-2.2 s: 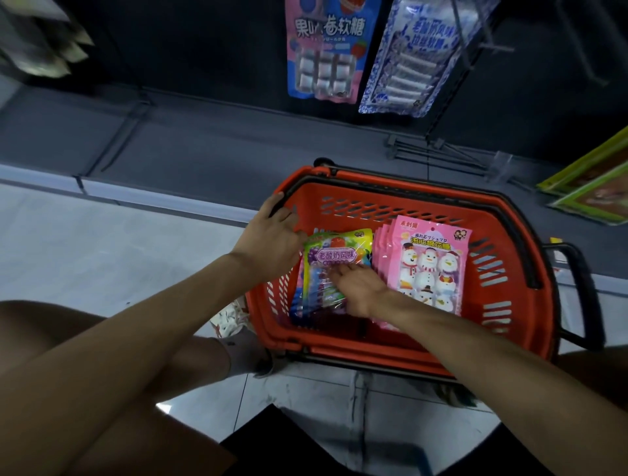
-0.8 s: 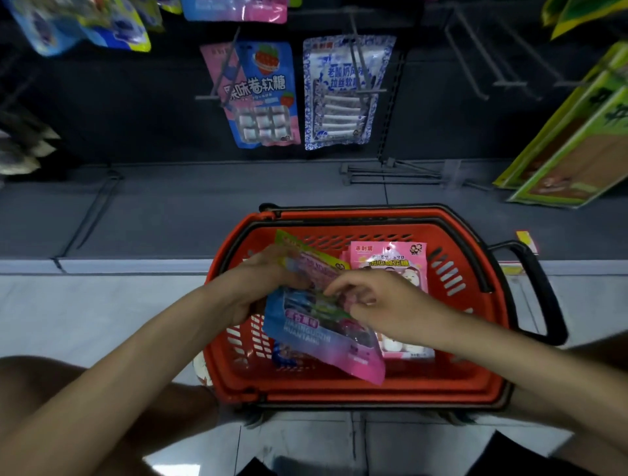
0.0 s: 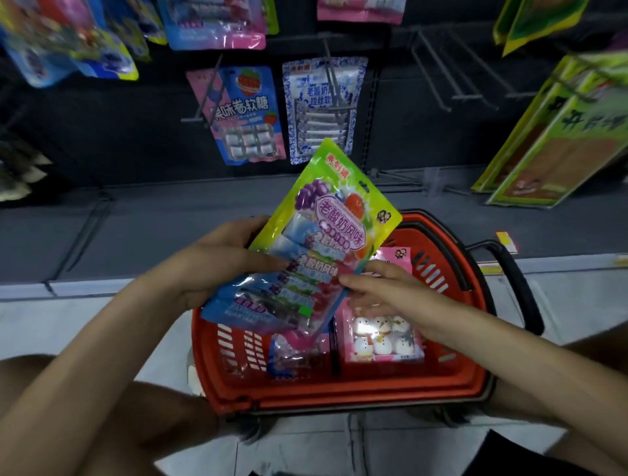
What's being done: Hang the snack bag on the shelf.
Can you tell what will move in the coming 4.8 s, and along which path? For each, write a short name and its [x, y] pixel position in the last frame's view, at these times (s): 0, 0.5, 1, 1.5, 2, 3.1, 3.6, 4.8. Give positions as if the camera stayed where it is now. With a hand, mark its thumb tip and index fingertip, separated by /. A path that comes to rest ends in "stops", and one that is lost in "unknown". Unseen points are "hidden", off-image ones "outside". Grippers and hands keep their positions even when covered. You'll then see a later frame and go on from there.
green and yellow yogurt candy bag: [312, 245] [334, 142] outside outside outside outside outside outside
left hand: [285, 263]/[296, 233] [306, 163]/[301, 153] [224, 11]/[223, 8] outside outside outside outside outside
right hand: [341, 278]/[343, 271] [365, 193]/[376, 179] [326, 50]/[336, 23] outside outside outside outside outside

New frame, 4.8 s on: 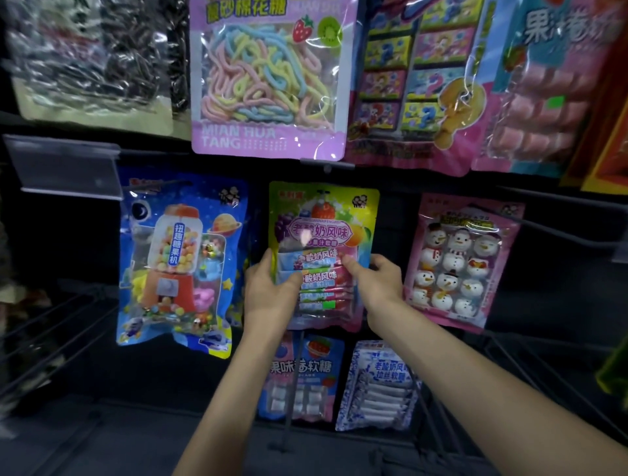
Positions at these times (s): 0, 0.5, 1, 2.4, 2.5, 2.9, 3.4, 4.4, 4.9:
green and yellow yogurt candy bag: [320, 255] [320, 252] [321, 254] [339, 262] stops
left hand: [303, 267]/[268, 241] [301, 277]/[268, 250] [303, 282]/[274, 247] outside outside outside outside outside outside
right hand: [344, 252]/[351, 259] [344, 261]/[356, 262] [343, 270]/[361, 268] outside outside outside outside outside outside

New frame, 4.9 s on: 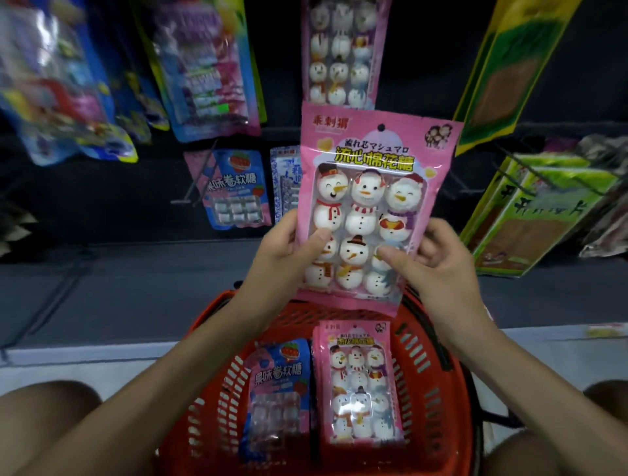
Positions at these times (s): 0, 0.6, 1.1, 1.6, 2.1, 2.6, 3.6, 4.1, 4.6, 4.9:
pink snowman marshmallow bag: [365, 208] [368, 131] [376, 122] [387, 82] [385, 92] [388, 88] [357, 73] [349, 58] [343, 50] [343, 45]
left hand: [326, 229]/[332, 213] [324, 128]/[321, 132] outside outside outside outside [333, 61]/[320, 59] [326, 52]/[313, 52] [321, 48]/[309, 46] [324, 51]/[312, 53]
right hand: [385, 253]/[399, 227] [396, 144]/[406, 129] [403, 133]/[414, 118] [420, 98]/[434, 80] [418, 97]/[430, 83] [421, 94]/[436, 77] [384, 67]/[397, 62] [367, 55]/[382, 57] [360, 50]/[377, 56] [361, 48]/[379, 49]

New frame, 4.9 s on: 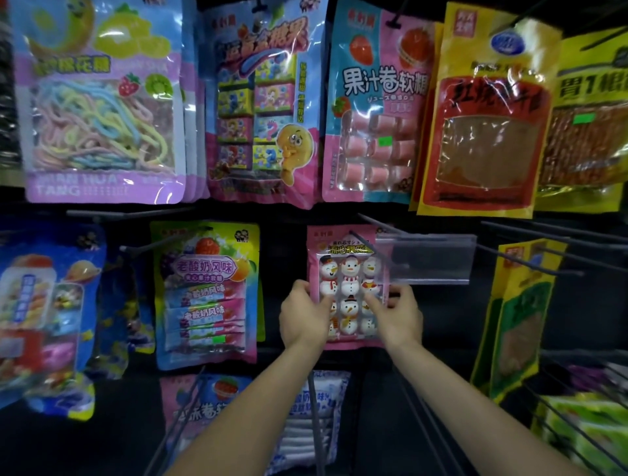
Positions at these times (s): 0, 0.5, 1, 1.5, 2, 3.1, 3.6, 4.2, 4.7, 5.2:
pink snowman marshmallow bag: [348, 287] [347, 290] [352, 290] [352, 374] [352, 374] [352, 374] [352, 374] [352, 374] [352, 374] hidden
left hand: [330, 291]/[318, 293] [331, 304]/[315, 303] [333, 356]/[302, 324] outside outside outside outside outside [382, 405]/[367, 349] [415, 283]/[402, 218]
right hand: [365, 290]/[383, 291] [364, 306]/[384, 293] [376, 351]/[393, 319] outside outside outside outside outside [478, 452]/[474, 409] [462, 418]/[468, 383]

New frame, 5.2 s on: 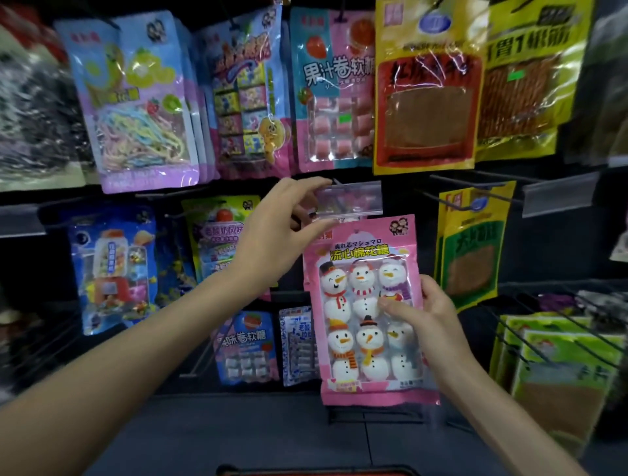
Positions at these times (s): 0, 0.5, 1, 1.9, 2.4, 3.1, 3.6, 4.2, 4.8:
pink snowman marshmallow bag: [369, 310] [355, 294] [350, 295] [349, 296] [347, 291] [342, 251] [342, 244] [339, 245] [340, 259]
clear plastic price tag holder: [347, 200] [343, 176] [341, 179] [345, 203] stops
left hand: [335, 219]/[329, 179] [324, 181]/[325, 192] [322, 184]/[322, 187] [312, 233]/[276, 193] [321, 273]/[319, 275] [318, 237]/[304, 239] [317, 236]/[305, 236] [314, 246]/[291, 232] [320, 342]/[307, 290]
right hand: [379, 303]/[388, 284] [366, 287]/[377, 268] [363, 285]/[372, 269] [363, 279]/[375, 264] [361, 274]/[368, 265] [350, 235]/[367, 239] [346, 233]/[359, 238] [344, 244]/[375, 231] [327, 364]/[352, 289]

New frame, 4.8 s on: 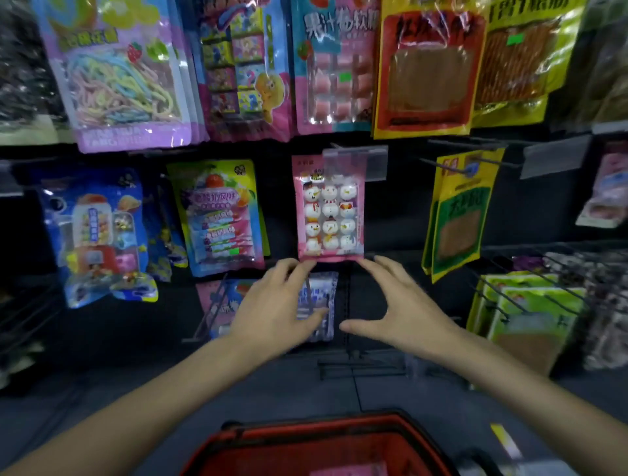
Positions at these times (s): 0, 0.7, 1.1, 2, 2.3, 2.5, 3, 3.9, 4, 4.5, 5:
pink snowman marshmallow bag: [348, 470] [348, 470] outside outside outside [338, 437] [366, 371] [410, 334] [405, 322] [368, 255] [366, 260]
clear plastic price tag holder: [355, 163] [355, 163] [355, 163] [355, 163] [355, 163] [355, 163] [355, 163] [362, 156] [359, 148] stops
left hand: [327, 304]/[311, 255] outside/[315, 461] outside outside outside [339, 457]/[336, 435] [321, 351]/[320, 339] [339, 160]/[336, 147] [337, 149]/[337, 146] stops
right hand: [338, 323]/[357, 253] outside outside outside [350, 468]/[349, 456] [366, 420]/[359, 408] [390, 363]/[387, 344] [426, 324]/[423, 311] [420, 313]/[418, 301] [387, 240]/[383, 234] [384, 240]/[380, 236]

